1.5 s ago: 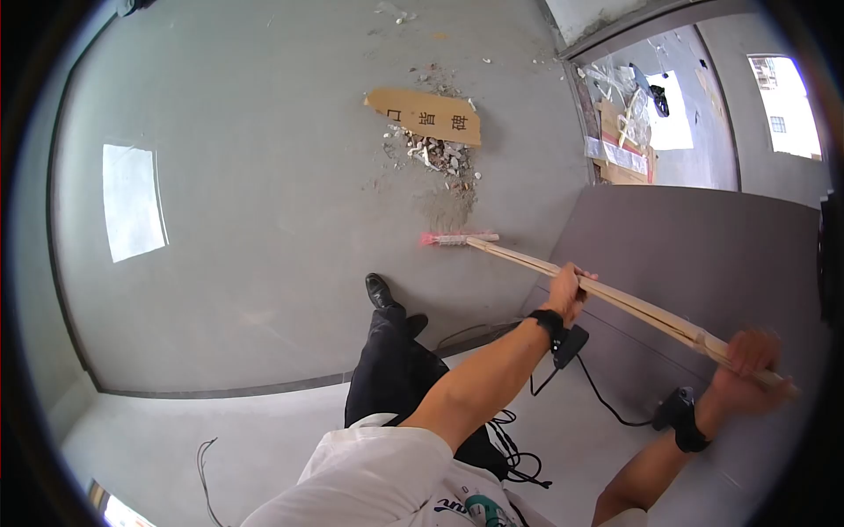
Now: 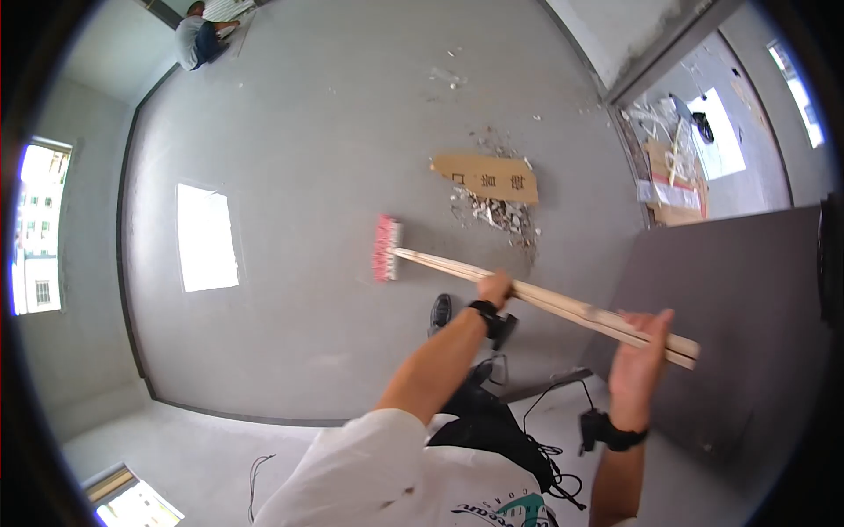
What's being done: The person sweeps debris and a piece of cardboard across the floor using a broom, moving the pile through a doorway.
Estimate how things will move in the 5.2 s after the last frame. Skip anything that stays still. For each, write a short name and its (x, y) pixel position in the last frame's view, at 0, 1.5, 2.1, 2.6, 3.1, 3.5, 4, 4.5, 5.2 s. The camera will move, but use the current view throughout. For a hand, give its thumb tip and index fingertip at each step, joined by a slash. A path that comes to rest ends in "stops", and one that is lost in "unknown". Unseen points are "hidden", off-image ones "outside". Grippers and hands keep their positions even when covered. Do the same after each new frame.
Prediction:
wooden broom with red bristles: (472, 274) (324, 238) (184, 253) (205, 209) (171, 221) (152, 176) (168, 145) (146, 204) (170, 236)
left hand: (507, 294)/(502, 289) (383, 223)/(383, 239) (218, 258)/(222, 258) (263, 206)/(270, 218) (204, 231)/(210, 237) (182, 187)/(183, 191) (209, 161)/(212, 171) (175, 244)/(184, 244) (164, 264)/(170, 247)
right hand: (671, 317)/(651, 330) (544, 164)/(534, 186) (186, 240)/(190, 246) (103, 269)/(121, 277) (143, 297)/(149, 296) (139, 179)/(139, 183) (90, 149)/(96, 152) (52, 300)/(56, 325) (99, 294)/(102, 292)

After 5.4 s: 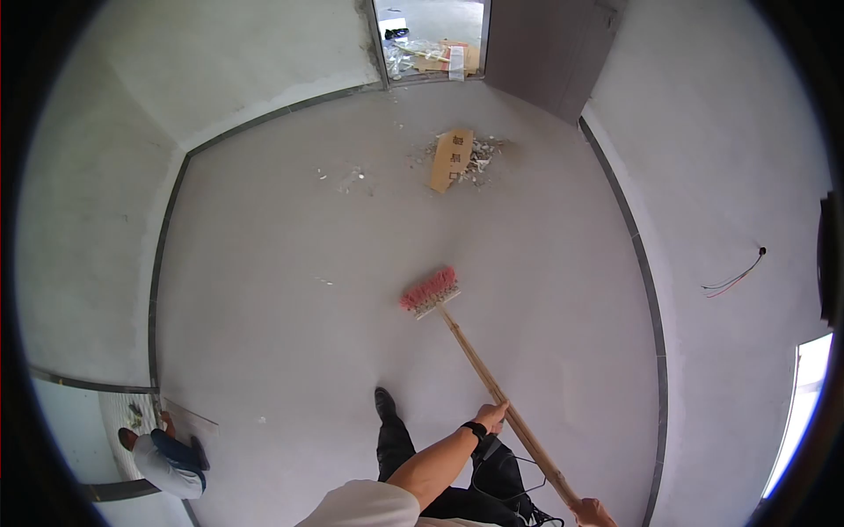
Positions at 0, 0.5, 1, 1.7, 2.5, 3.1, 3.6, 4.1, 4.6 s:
wooden broom with red bristles: (487, 378) (374, 286) (380, 325) (327, 233) (298, 211) (280, 198) (231, 282) (241, 207) (244, 175)
clear plastic bottle: (351, 179) (351, 179) (351, 179) (351, 179) (351, 179) (351, 179) (351, 179) (279, 129) (400, 122)
left hand: (508, 402)/(502, 414) (235, 346)/(245, 349) (214, 380)/(219, 383) (195, 280)/(201, 284) unknown
right hand: (574, 511)/(574, 510) (439, 399)/(443, 423) (428, 472)/(431, 492) (358, 337)/(359, 367) unknown

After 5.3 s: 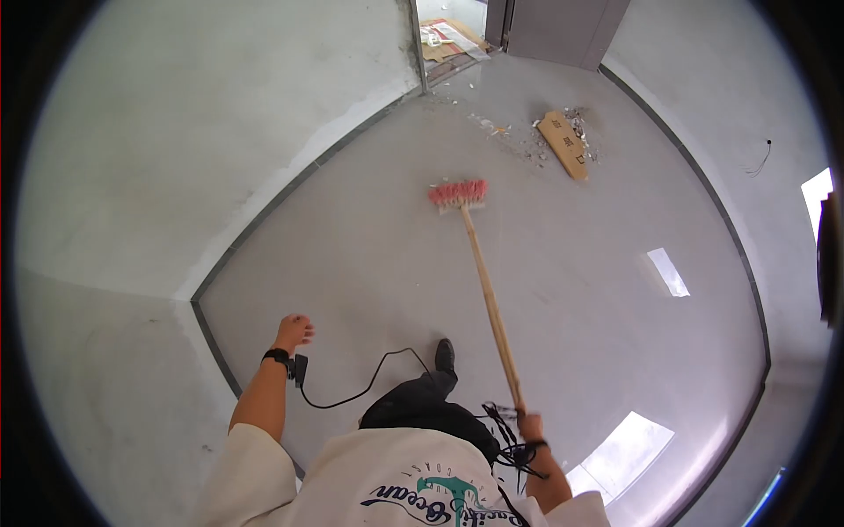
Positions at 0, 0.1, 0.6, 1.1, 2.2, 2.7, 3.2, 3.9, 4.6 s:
wooden broom with red bristles: (489, 300) (491, 263) (469, 363) (415, 261) (273, 169) (351, 82) (413, 34) (430, 10) (453, 21)
left hand: (306, 320)/(308, 322) (298, 315)/(299, 316) (257, 424)/(260, 426) (228, 263)/(233, 267) (291, 188)/(300, 186) (378, 95)/(385, 99) (436, 44)/(441, 50) (442, 40)/(446, 44) (470, 42)/(475, 44)
right hand: (522, 408)/(524, 428) (520, 359)/(519, 384) (494, 501)/(498, 512) (438, 374)/(443, 399) (326, 123)/(348, 123) (397, 27)/(409, 20) outside outside outside

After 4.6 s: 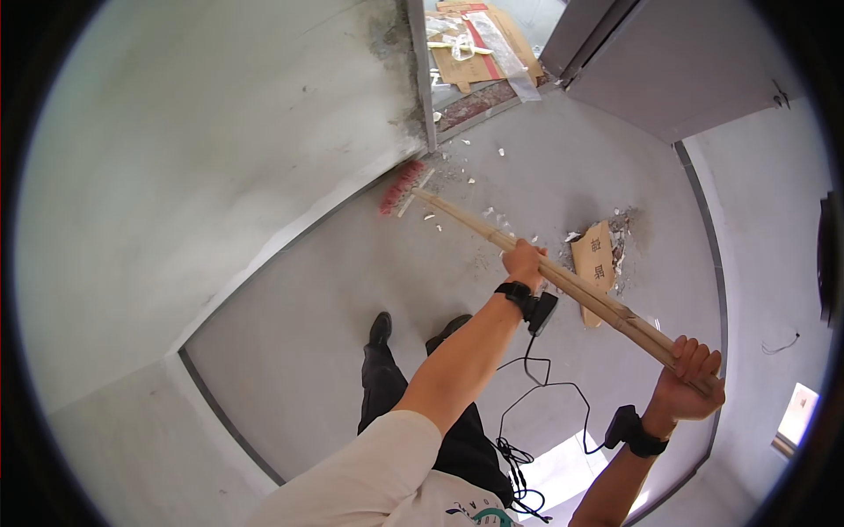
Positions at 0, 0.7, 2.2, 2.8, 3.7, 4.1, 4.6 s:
wooden broom with red bristles: (501, 241) (498, 235) (489, 246) (369, 320) (378, 344) (451, 314) (375, 369)
left hand: (522, 240)/(528, 245) (526, 238)/(534, 246) (524, 246)/(537, 258) (406, 305)/(423, 312) (412, 319)/(431, 323) (497, 290)/(504, 295) (414, 344)/(427, 350)
right hand: (723, 379)/(703, 380) (717, 389)/(699, 390) (715, 451)/(695, 443) (605, 442)/(591, 429) (654, 434)/(633, 420) (704, 466)/(694, 444) (615, 445)/(612, 425)

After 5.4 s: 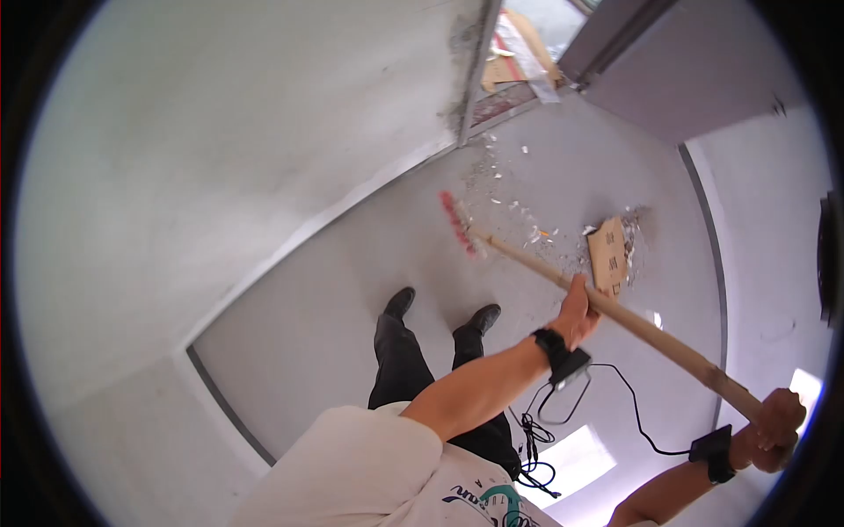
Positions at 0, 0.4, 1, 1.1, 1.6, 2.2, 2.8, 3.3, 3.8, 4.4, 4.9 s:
wooden broom with red bristles: (558, 279) (520, 397) (483, 442) (464, 456) (372, 457) (405, 388) (376, 396) (417, 366) (450, 312) (444, 314) (392, 428)
left hand: (585, 274)/(592, 286) (532, 413)/(527, 424) (485, 386)/(480, 391) (471, 400)/(464, 406) (359, 475)/(346, 466) (401, 383)/(391, 380) (361, 421)/(352, 409) (404, 394)/(393, 391) (436, 324)/(427, 323) (430, 330)/(417, 329) (381, 454)/(368, 438)
right hand: (778, 446)/(773, 444) outside outside outside outside (325, 496)/(327, 490) outside/(297, 526) (329, 524)/(331, 517) (357, 471)/(359, 465) (347, 477)/(351, 475) outside

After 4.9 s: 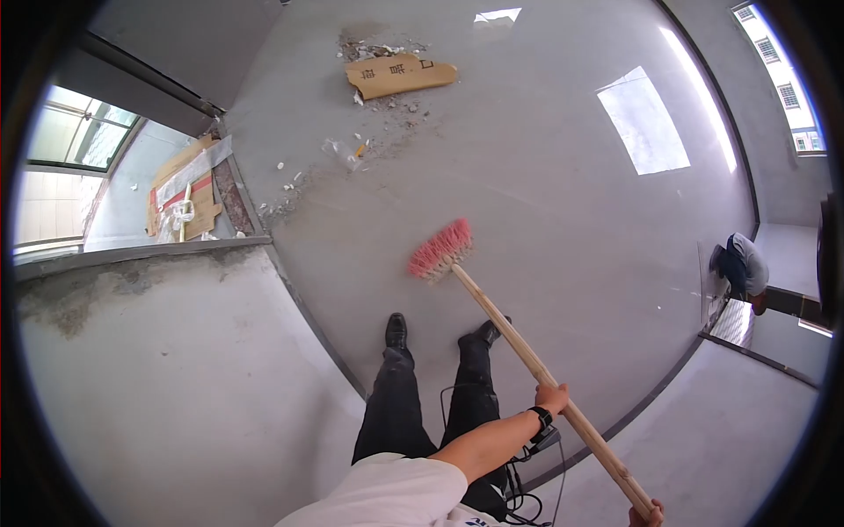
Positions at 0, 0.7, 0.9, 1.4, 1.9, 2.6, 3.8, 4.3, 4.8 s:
wooden broom with red bristles: (535, 366) (619, 302) (610, 270) (633, 194) (611, 111) (644, 78) outside outside outside
brown cardboard piece with printed characters: (398, 75) (398, 75) (398, 75) (398, 75) (398, 75) (398, 75) (398, 75) (398, 75) outside
pile of rubble debris: (372, 50) (372, 50) (372, 50) (372, 50) (372, 50) (372, 50) (372, 50) outside outside
left hand: (568, 382)/(547, 391) (642, 321)/(628, 329) (618, 289)/(606, 298) (660, 209)/(655, 222) (605, 131)/(605, 142) (661, 84)/(657, 98) outside outside outside
right hand: (660, 508)/(654, 500) (731, 414)/(725, 411) (732, 374)/(726, 372) (773, 278)/(767, 277) (731, 158)/(727, 160) (752, 92)/(748, 95) outside outside outside

